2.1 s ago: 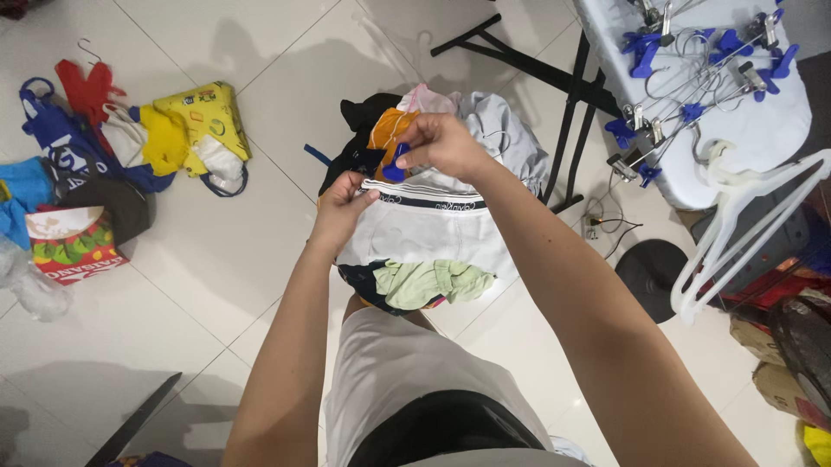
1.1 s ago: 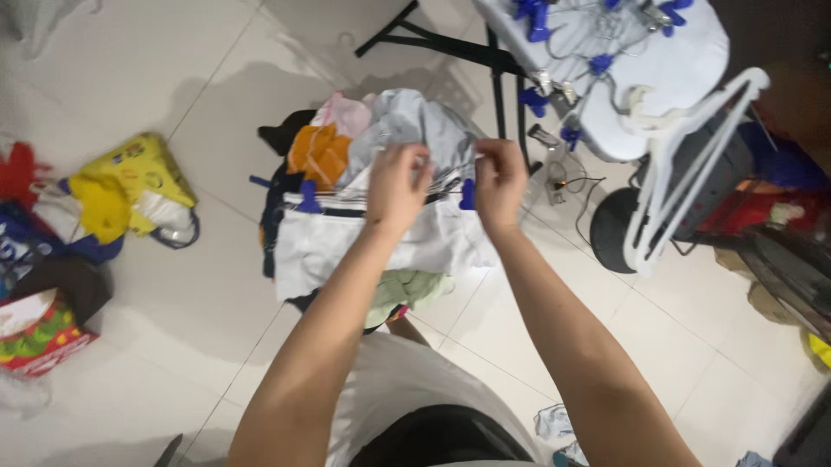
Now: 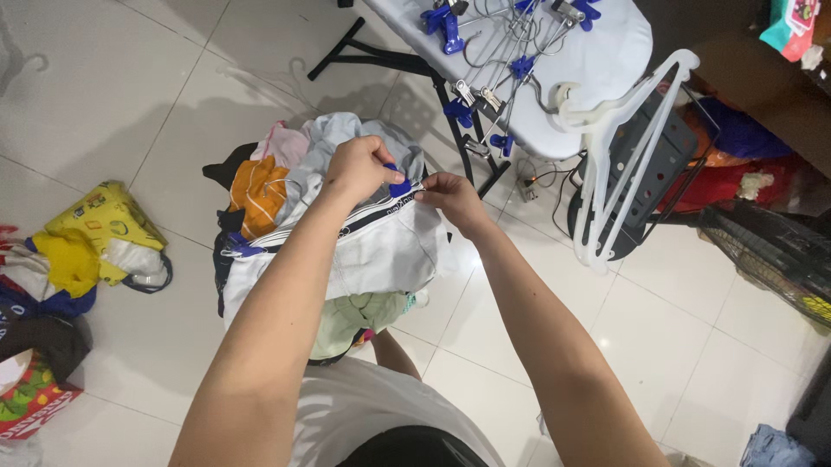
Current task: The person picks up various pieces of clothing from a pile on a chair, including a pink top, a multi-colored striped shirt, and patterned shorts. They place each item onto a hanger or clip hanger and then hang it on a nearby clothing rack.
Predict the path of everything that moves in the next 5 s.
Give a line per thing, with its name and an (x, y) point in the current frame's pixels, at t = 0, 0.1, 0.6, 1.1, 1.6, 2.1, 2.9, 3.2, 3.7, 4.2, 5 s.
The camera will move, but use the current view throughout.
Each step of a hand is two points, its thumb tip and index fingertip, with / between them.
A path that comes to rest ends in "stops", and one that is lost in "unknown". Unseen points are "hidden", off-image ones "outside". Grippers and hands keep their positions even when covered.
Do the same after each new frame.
white shorts with black waistband stripe: (357, 256) (359, 257) (360, 255) (329, 275) (316, 300) outside outside outside hidden hidden hidden
wire hanger with blue clips: (316, 214) (317, 215) (319, 217) (323, 217) (288, 251) outside outside hidden hidden hidden hidden
left hand: (400, 182)/(386, 165) (400, 183)/(386, 167) (405, 190)/(394, 176) (391, 188)/(380, 195) (215, 278)/(199, 268) outside unknown
right hand: (418, 198)/(421, 192) (418, 198)/(421, 191) (421, 194)/(427, 188) (408, 198)/(403, 179) (344, 234)/(336, 233) outside outside outside unknown

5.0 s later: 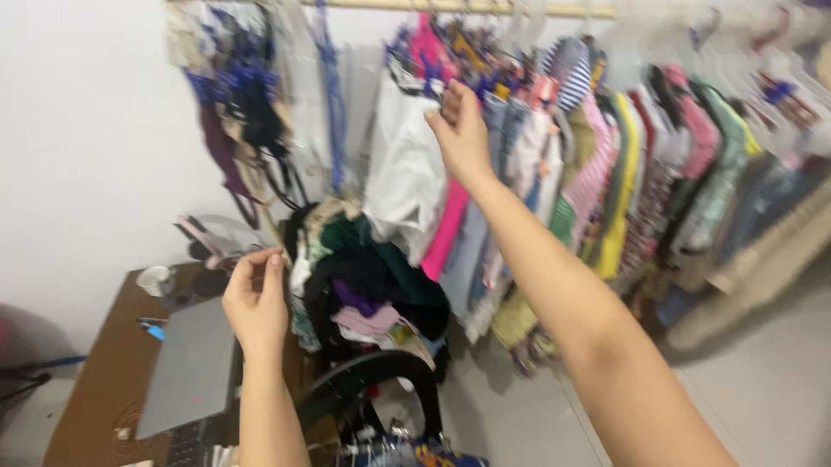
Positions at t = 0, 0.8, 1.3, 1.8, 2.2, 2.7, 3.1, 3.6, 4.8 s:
left hand: (276, 257)/(278, 255) (771, 464)/outside unknown

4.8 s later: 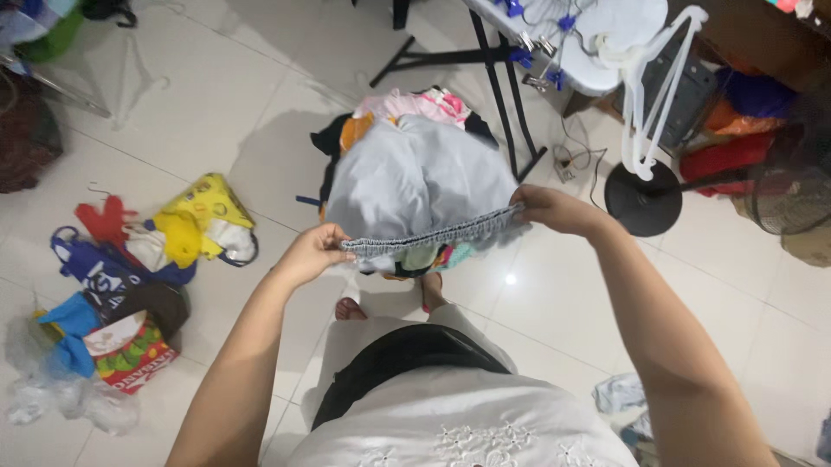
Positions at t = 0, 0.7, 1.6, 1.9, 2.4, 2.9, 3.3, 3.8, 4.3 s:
light grey elastic-waist shorts: (418, 195) (399, 214) stops
wire hanger with blue clips: hidden (546, 58) (606, 41) (660, 16) (648, 41) (460, 106) (414, 158) (392, 166) (394, 161)
left hand: (350, 253)/(346, 241) (265, 206)/(251, 198) (302, 174)/(291, 167) (318, 160)/(309, 155) (340, 156)/(333, 148) (388, 75)/(374, 58) (353, 153)/(348, 150) (329, 195)/(312, 173) (341, 190)/(328, 170)
right hand: (520, 216)/(511, 204) (540, 95)/(547, 91) (640, 66)/(636, 59) (690, 40)/(685, 35) (693, 65)/(682, 59) (525, 121)/(511, 122) (415, 169)/(416, 168) (384, 172)/(387, 171) (391, 166)/(398, 168)

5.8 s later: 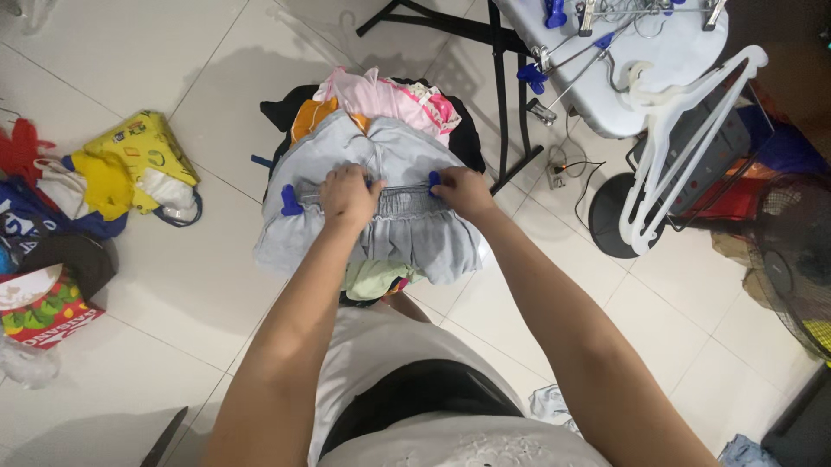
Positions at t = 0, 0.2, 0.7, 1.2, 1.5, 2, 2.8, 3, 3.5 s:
light grey elastic-waist shorts: (379, 208) (379, 208) (379, 208) (379, 208) (375, 224) (386, 208) (383, 224) (380, 228) (376, 224)
wire hanger with blue clips: (364, 189) (362, 177) (331, 153) (353, 149) (388, 203) (397, 193) (377, 179) stops
left hand: (380, 180)/(364, 177) (378, 152)/(366, 158) (359, 125)/(342, 145) (371, 141)/(354, 146) (389, 189)/(387, 177) (380, 230)/(382, 209) (301, 216)/(303, 213) (301, 221)/(304, 219) (297, 220)/(289, 212)
right hand: (435, 191)/(441, 177) (433, 170)/(442, 159) (411, 141)/(429, 146) (429, 142)/(442, 144) (394, 161)/(401, 152) (321, 182)/(324, 170) (302, 189)/(300, 167) (308, 190)/(307, 176) (307, 193)/(306, 185)

